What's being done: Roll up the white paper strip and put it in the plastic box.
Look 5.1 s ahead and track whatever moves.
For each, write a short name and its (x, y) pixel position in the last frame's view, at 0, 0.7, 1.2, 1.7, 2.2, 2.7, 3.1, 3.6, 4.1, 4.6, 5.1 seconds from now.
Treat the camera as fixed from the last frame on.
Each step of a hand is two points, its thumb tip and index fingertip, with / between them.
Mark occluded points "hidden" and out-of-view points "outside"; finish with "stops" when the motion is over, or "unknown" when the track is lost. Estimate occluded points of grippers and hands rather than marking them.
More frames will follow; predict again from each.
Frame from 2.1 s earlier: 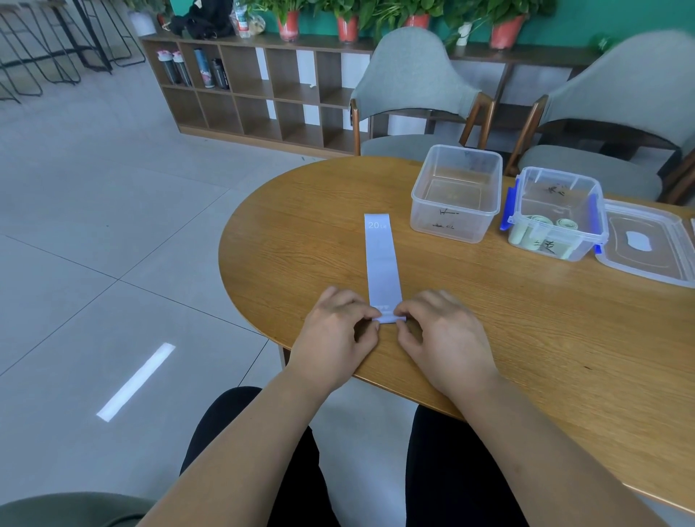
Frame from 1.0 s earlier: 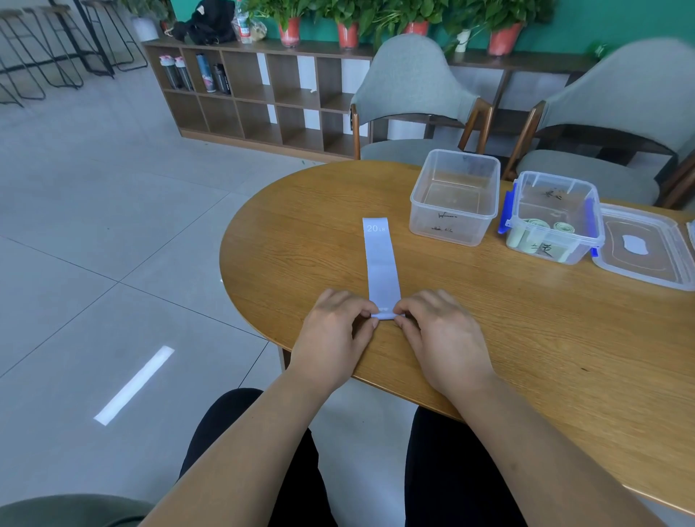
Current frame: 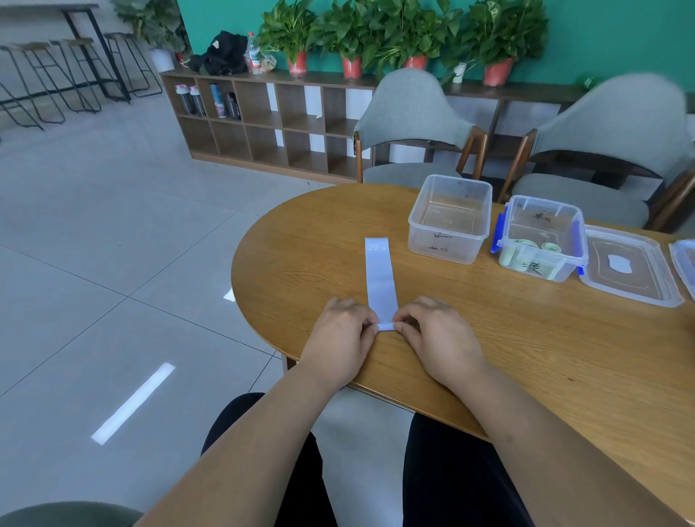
white paper strip: (380, 284) (381, 283) (381, 281) (380, 278) (380, 275) (379, 272) (379, 269) (378, 266) (378, 264) (378, 261) (378, 258)
left hand: (374, 323)/(377, 324) (376, 325)/(377, 319) (376, 316)/(376, 316) (367, 313)/(373, 308) (370, 307)/(374, 298) (369, 307)/(374, 296) (373, 300)/(373, 293) (369, 298)/(370, 289) (368, 288)/(371, 280) (367, 286)/(368, 280) (363, 279)/(368, 272)
right hand: (397, 323)/(396, 323) (397, 319)/(397, 318) (397, 318)/(395, 310) (395, 315)/(395, 306) (393, 308)/(391, 301) (394, 301)/(390, 296) (395, 304)/(392, 294) (394, 292)/(392, 287) (395, 289)/(390, 278) (393, 288)/(388, 274) (390, 280)/(388, 270)

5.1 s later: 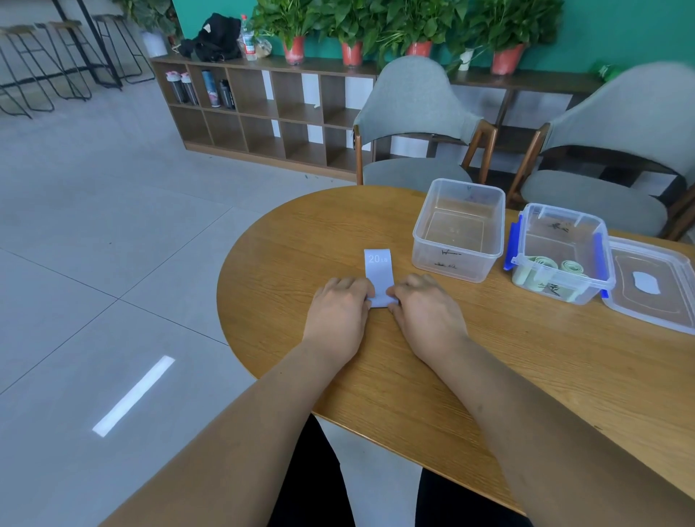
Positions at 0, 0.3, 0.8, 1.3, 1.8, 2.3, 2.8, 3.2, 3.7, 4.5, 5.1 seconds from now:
white paper strip: (379, 278) (379, 277) (380, 292) (390, 333) (392, 334) (392, 327) (393, 322) (391, 319) (392, 315) (388, 304) (385, 297)
left hand: (363, 302)/(368, 293) (368, 305)/(369, 294) (363, 315)/(368, 305) (374, 359)/(379, 350) (375, 351)/(380, 333) (375, 342)/(380, 329) (382, 339)/(380, 321) (374, 331)/(378, 312) (377, 322)/(380, 311) (378, 311)/(380, 295) (375, 296)/(368, 299)
right hand: (393, 303)/(390, 291) (393, 302)/(391, 289) (396, 316)/(392, 305) (409, 362)/(403, 347) (409, 352)/(403, 337) (403, 346)/(404, 329) (405, 343)/(405, 326) (408, 326)/(406, 316) (407, 325)/(405, 311) (403, 309)/(394, 297) (404, 309)/(393, 291)

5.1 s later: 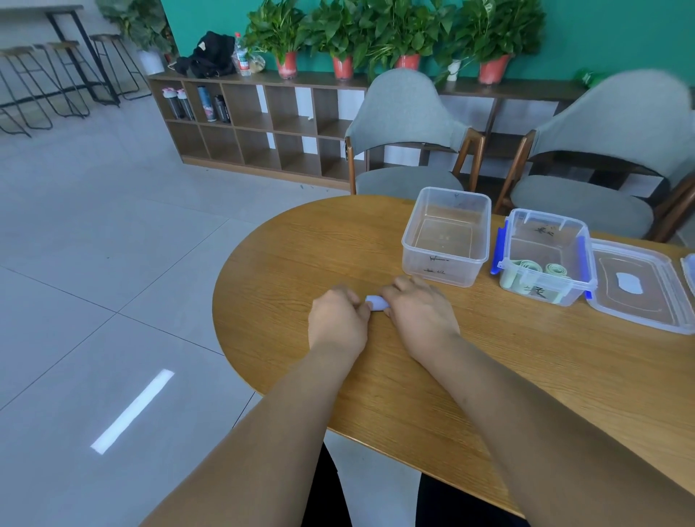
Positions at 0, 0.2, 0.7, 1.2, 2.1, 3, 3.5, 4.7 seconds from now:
white paper strip: (376, 303) (379, 303) (417, 285) (453, 267) (428, 233) hidden hidden hidden
left hand: (366, 303)/(359, 305) (367, 315)/(373, 320) (419, 297)/(398, 270) (457, 283)/(440, 237) (415, 250)/(413, 209) (432, 252)/(416, 217) (430, 253)/(413, 218) (443, 249)/(435, 207)
right hand: (395, 315)/(384, 297) (397, 310)/(387, 295) (421, 300)/(424, 286) (471, 271)/(462, 252) (428, 225)/(432, 225) (419, 245)/(419, 244) (416, 246)/(420, 243) (468, 224)/(468, 230)

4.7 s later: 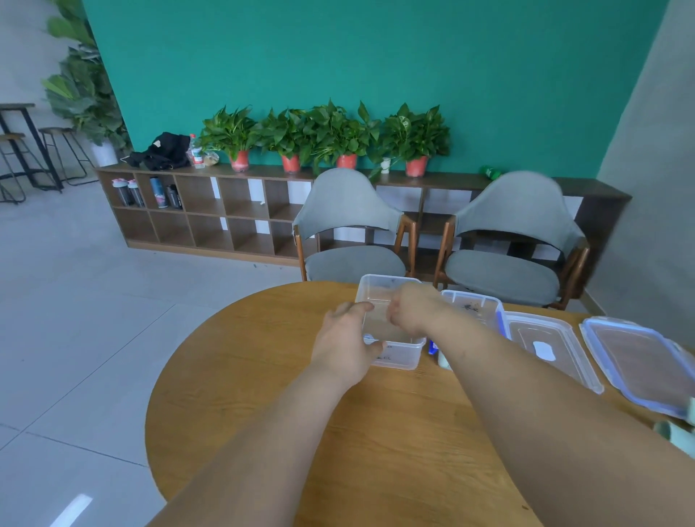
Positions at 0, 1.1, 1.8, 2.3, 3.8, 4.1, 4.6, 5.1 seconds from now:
white paper strip: hidden outside outside outside (616, 452) (534, 417) (369, 413) (303, 405)
left hand: (381, 339)/(371, 301) outside/(657, 467) outside outside/(646, 498) (574, 407)/(563, 389) (514, 381)/(511, 372) (355, 366)/(355, 361) (270, 359)/(271, 339)
right hand: (402, 313)/(402, 319) outside outside outside (607, 395)/(611, 392) (529, 364)/(539, 370) (385, 384)/(382, 365) (303, 361)/(300, 335)

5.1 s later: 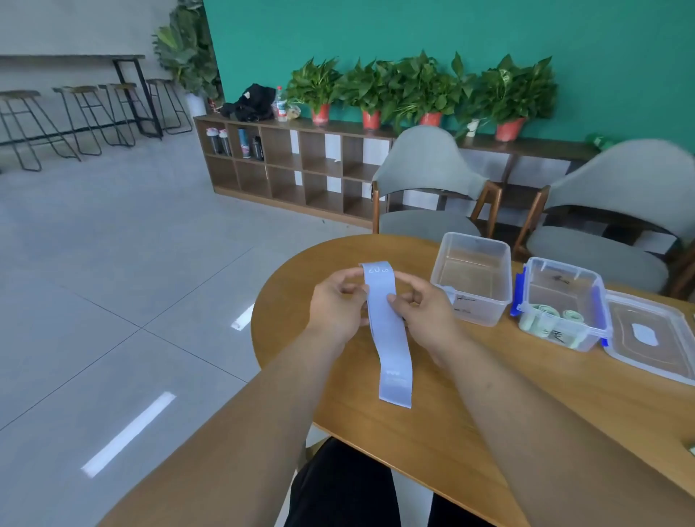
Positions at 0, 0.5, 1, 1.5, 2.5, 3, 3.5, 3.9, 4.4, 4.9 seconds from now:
white paper strip: (389, 331) (382, 342) (392, 356) (398, 349) stops
left hand: (363, 287)/(365, 271) (360, 313)/(357, 301) (375, 305)/(375, 297) (372, 304)/(378, 306) (397, 401)/(395, 368) (401, 405)/(393, 374) (404, 415)/(397, 388) (396, 418)/(397, 405) (394, 413)/(397, 408) (395, 410)/(399, 406)
right hand: (393, 294)/(391, 272) (395, 309)/(394, 296) (406, 315)/(400, 299) (411, 328)/(405, 312) (414, 403)/(408, 382) (420, 405)/(416, 392) (414, 414)/(414, 397) (422, 422)/(416, 413) (419, 413)/(416, 407) (421, 411)/(419, 409)

